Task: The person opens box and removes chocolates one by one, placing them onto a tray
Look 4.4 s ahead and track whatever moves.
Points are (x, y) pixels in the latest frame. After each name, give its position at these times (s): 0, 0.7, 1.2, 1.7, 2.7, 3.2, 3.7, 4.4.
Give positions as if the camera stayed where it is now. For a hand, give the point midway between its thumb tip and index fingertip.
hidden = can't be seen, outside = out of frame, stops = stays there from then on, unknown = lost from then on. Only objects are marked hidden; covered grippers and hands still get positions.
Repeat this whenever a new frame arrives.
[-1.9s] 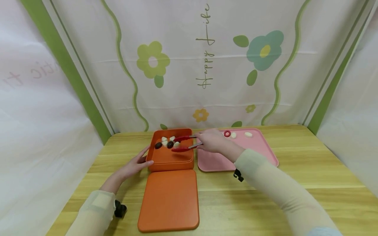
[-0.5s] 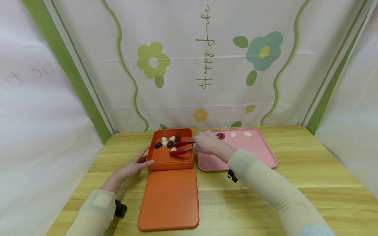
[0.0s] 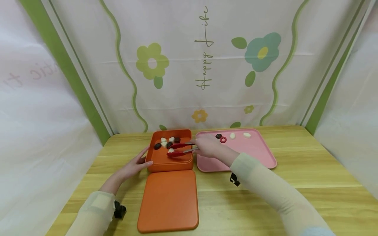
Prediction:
red and steel tongs: (194, 146) (202, 142) (218, 141) (235, 142) (254, 149) (252, 149) (250, 149) (251, 146)
white chocolate: (171, 151) (175, 142) (188, 137) (201, 137) (221, 144) (222, 145) (221, 146) hidden
right hand: (191, 150) (199, 145) (214, 142) (232, 143) (251, 152) (249, 151) (248, 152) (248, 147)

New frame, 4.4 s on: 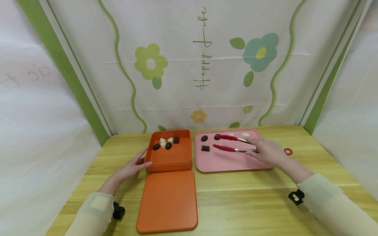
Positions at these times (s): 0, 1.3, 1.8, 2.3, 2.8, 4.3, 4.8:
red and steel tongs: (249, 146) (208, 141) (197, 142) (193, 143) (191, 142) (193, 144) (201, 144)
right hand: (247, 147) (203, 144) (194, 145) (189, 144) (189, 147) (189, 147) (197, 147)

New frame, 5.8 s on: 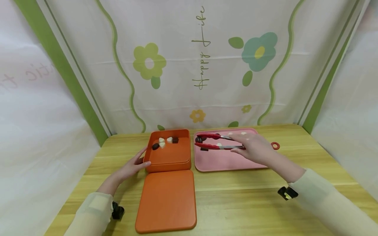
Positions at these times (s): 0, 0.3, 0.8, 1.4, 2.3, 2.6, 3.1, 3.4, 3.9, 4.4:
red and steel tongs: (233, 143) (242, 148) (259, 150) (265, 149) (263, 148) (263, 148) (255, 147) (245, 146) (226, 144) (208, 141)
round dark chocolate: (198, 140) (208, 144) (223, 146) (233, 144) stops
right hand: (230, 145) (241, 150) (257, 153) (263, 152) (261, 151) (262, 150) (252, 150) (243, 148) (223, 147) (202, 144)

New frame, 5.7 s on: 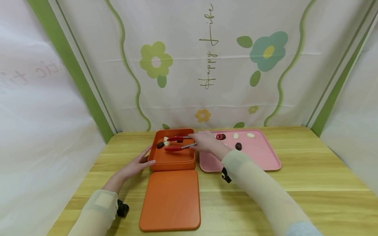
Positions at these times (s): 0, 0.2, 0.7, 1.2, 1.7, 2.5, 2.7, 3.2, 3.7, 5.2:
red and steel tongs: (193, 141) (192, 142) (191, 141) (190, 142) (196, 140) (213, 141) (221, 142) (243, 148) (263, 155) (295, 156)
white chocolate: (167, 144) (167, 144) (167, 144) (166, 145) (169, 140) (178, 140) (184, 140) (204, 143) (224, 146) (256, 144)
right hand: (188, 143) (188, 144) (187, 144) (186, 145) (192, 142) (208, 143) (216, 144) (241, 150) (261, 158) (293, 157)

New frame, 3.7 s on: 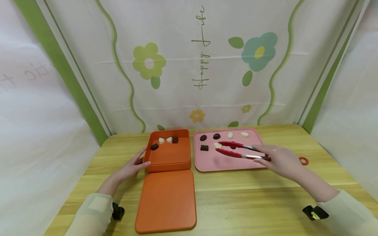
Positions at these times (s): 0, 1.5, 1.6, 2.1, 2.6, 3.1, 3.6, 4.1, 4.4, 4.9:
red and steel tongs: (256, 153) (286, 153) (286, 153) (284, 151) (283, 150) (275, 145) (257, 142) (236, 140) (224, 139) (208, 138)
white chocolate: (217, 146) (249, 143) stops
right hand: (254, 156) (285, 154) (285, 154) (282, 153) (281, 152) (272, 148) (255, 144) (232, 142) (219, 142) (204, 141)

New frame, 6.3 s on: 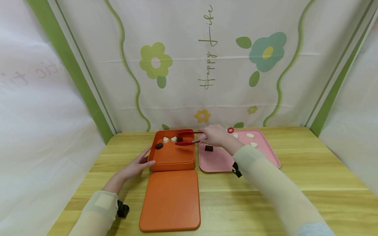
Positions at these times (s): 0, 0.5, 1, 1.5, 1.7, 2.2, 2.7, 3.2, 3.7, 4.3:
red and steel tongs: (202, 135) (200, 135) (199, 135) (199, 137) (198, 138) (197, 139) (198, 139) (204, 136) (219, 137) (238, 143)
square dark chocolate: (180, 140) (180, 140) (180, 139) (178, 141) (178, 142) (176, 143) (175, 141) (175, 136) (187, 133) (203, 139)
right hand: (200, 139) (197, 140) (198, 141) (196, 141) (196, 143) (195, 145) (194, 142) (200, 138) (217, 139) (235, 146)

